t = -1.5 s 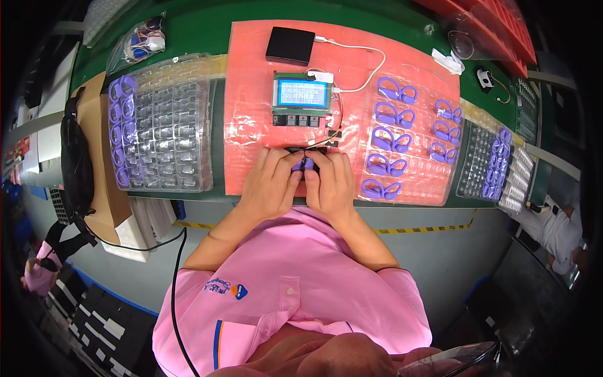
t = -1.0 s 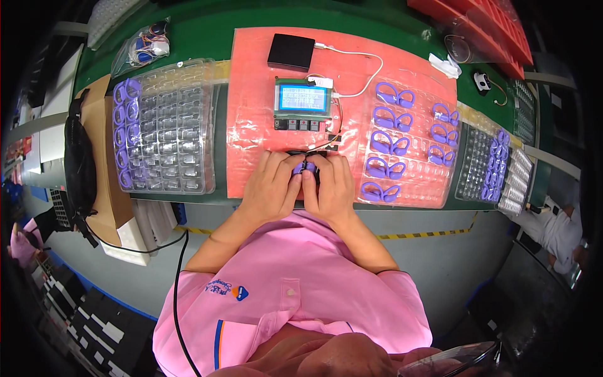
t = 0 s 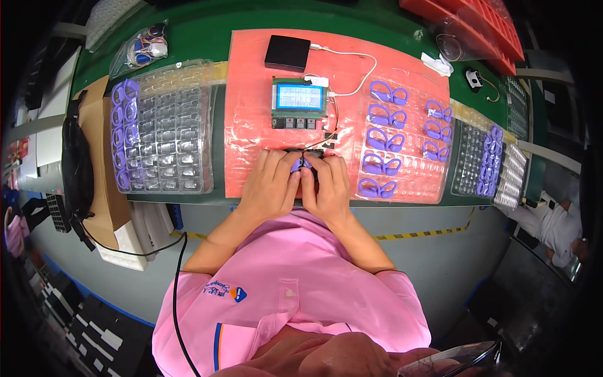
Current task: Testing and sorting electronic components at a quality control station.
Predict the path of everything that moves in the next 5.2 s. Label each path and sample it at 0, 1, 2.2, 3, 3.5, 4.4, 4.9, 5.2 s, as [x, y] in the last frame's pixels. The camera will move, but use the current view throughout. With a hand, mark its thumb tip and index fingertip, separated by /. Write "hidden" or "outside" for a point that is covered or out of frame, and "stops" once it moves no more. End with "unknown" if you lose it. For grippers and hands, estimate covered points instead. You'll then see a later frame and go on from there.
left hand: [295, 173]/[296, 153] [294, 179]/[295, 157] [288, 180]/[286, 151] [289, 179]/[284, 151] [288, 180]/[284, 153] [292, 180]/[287, 153] [293, 185]/[290, 158] [291, 185]/[292, 161]

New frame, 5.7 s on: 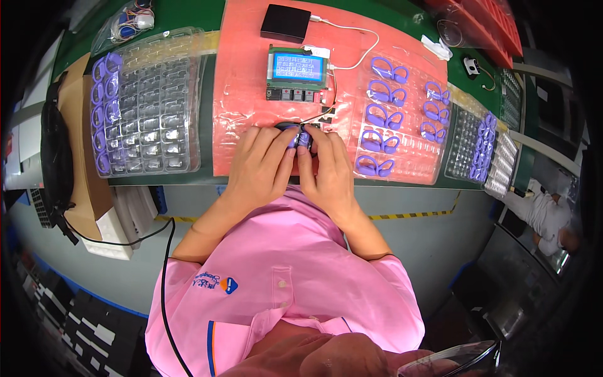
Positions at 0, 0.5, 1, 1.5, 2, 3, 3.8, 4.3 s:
purple ear-hook earbud: [294, 140] [291, 141] [293, 134] [407, 150] [425, 154] stops
purple ear-hook earbud: [304, 139] [307, 141] [389, 145] [432, 153] stops
purple ear-hook earbud: [112, 110] [112, 110] hidden hidden hidden hidden hidden [100, 131]
purple ear-hook earbud: hidden hidden [480, 127] [480, 127] [480, 127] [476, 121] [477, 119] [436, 115]
left hand: [290, 153]/[293, 131] [291, 151]/[294, 127] [287, 142]/[293, 126] [393, 153]/[407, 140] [413, 156]/[425, 149] [232, 76]/[227, 64] [110, 133]/[102, 124] [106, 118]/[101, 112]
right hand: [305, 148]/[309, 128] [301, 145]/[308, 133] [377, 150]/[390, 138] [423, 158]/[428, 150] [424, 159]/[431, 148] [481, 122]/[481, 117] [483, 120]/[484, 115] [447, 123]/[450, 114]

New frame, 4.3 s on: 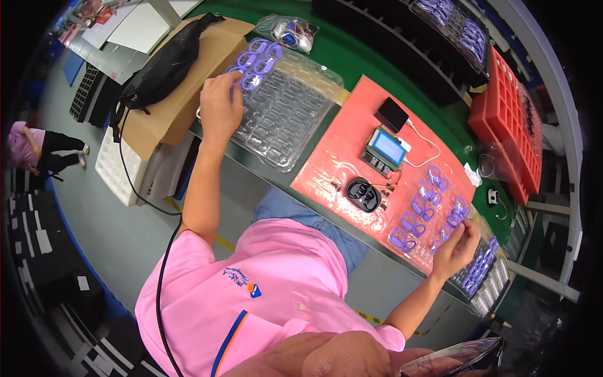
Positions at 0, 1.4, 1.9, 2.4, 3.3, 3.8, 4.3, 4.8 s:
purple ear-hook earbud: [229, 87] [353, 177] [363, 192] [363, 193] [362, 193] [363, 192] [363, 193] [361, 198]
purple ear-hook earbud: [457, 218] [382, 203] [367, 200] stops
left hand: [238, 83]/[239, 75] [338, 168]/[344, 163] [348, 183]/[356, 175] [351, 198]/[360, 185] [351, 199]/[359, 185] [351, 198]/[360, 184] [348, 202]/[361, 186] [348, 205]/[363, 186]
right hand: [462, 227]/[466, 221] [393, 207]/[395, 202] [375, 205]/[379, 196] [360, 200]/[369, 191] [363, 203]/[372, 193] [360, 204]/[367, 200] [356, 206]/[363, 204] [359, 199]/[368, 192]

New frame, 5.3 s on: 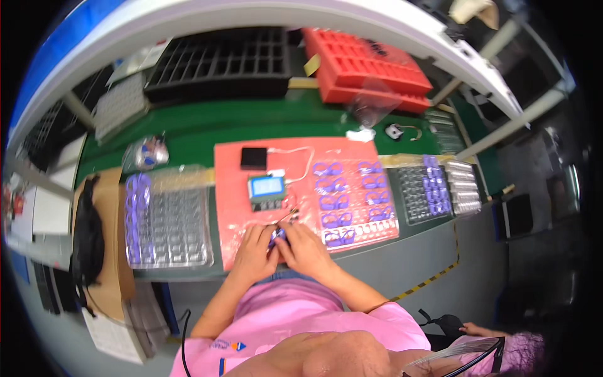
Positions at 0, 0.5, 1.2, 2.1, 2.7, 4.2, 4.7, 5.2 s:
clear plastic tray of purple earbuds: hidden hidden [213, 54] [230, 48] [217, 68] [230, 62] [240, 69] [239, 79]
right hand: [278, 240]/[281, 224] [288, 201]/[290, 181] [276, 112]/[285, 98] [220, 72]/[241, 57] [229, 76]/[252, 57] [253, 81]/[280, 61] [267, 96]/[296, 73] [275, 107]/[293, 86]

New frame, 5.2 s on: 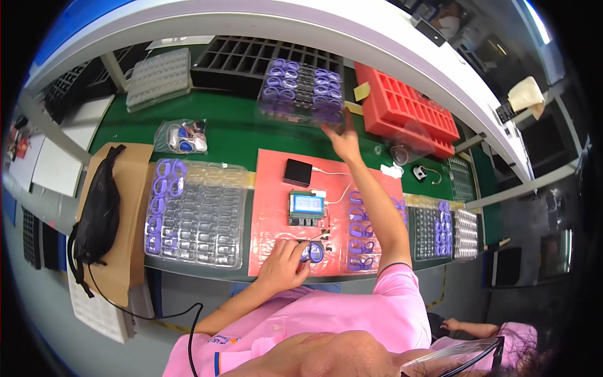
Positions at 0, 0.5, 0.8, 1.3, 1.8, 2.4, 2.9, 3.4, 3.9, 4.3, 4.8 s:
clear plastic tray of purple earbuds: [302, 91] [301, 92] [302, 93] [296, 124] [261, 153] [224, 152] [222, 158] [226, 160] [217, 160] [212, 165] [226, 162]
black foam compartment tray: [259, 64] [259, 64] [259, 64] [259, 64] [259, 64] [259, 64] [279, 69] [265, 61] [207, 56] [187, 63] [195, 64]
left hand: [306, 262]/[305, 241] [309, 263]/[308, 242] [306, 262]/[306, 240] [263, 224]/[239, 200] [199, 207]/[202, 183] [169, 215]/[174, 192] [169, 223]/[169, 200] [183, 224]/[182, 200] [174, 233]/[172, 208] [170, 235]/[168, 210] [179, 220]/[177, 197]
right hand: [322, 126]/[342, 109] [338, 125]/[343, 111] [343, 125]/[345, 110] [352, 161]/[352, 138] [318, 186]/[317, 152] [330, 126]/[351, 106] [328, 102]/[343, 84] [326, 95]/[338, 91] [270, 79]/[283, 71] [247, 85]/[260, 67] [288, 134]/[280, 130]

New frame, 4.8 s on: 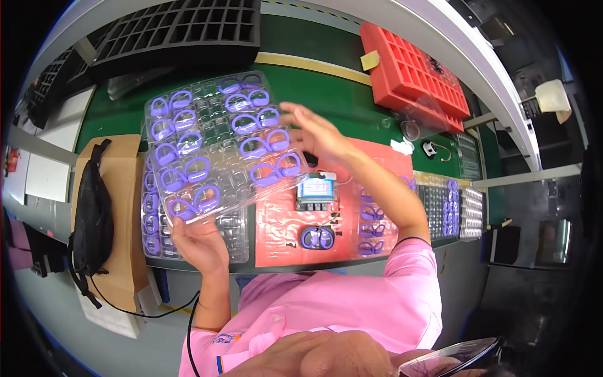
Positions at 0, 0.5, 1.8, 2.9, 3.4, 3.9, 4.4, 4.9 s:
purple ear-hook earbud: [311, 238] [311, 238] [311, 238] [314, 240] [312, 241] [365, 242] [406, 244] [405, 242]
purple ear-hook earbud: [326, 238] [326, 238] [326, 238] [321, 236] [323, 238] [409, 240] stops
clear plastic tray of purple earbuds: [221, 146] [294, 120] [310, 89] [329, 119] stops
left hand: [175, 218]/[171, 191] [236, 197]/[234, 173] [281, 240]/[274, 235] [310, 246]/[309, 227] [306, 245]/[307, 230] [350, 247]/[355, 236] [394, 247]/[402, 238] [393, 253]/[401, 244]
right hand: [291, 111]/[281, 105] [361, 131]/[355, 109] [352, 85]/[347, 86] [320, 240]/[321, 229] [315, 240]/[319, 231] [404, 246]/[411, 239] [399, 247]/[402, 240] [397, 252]/[415, 235]

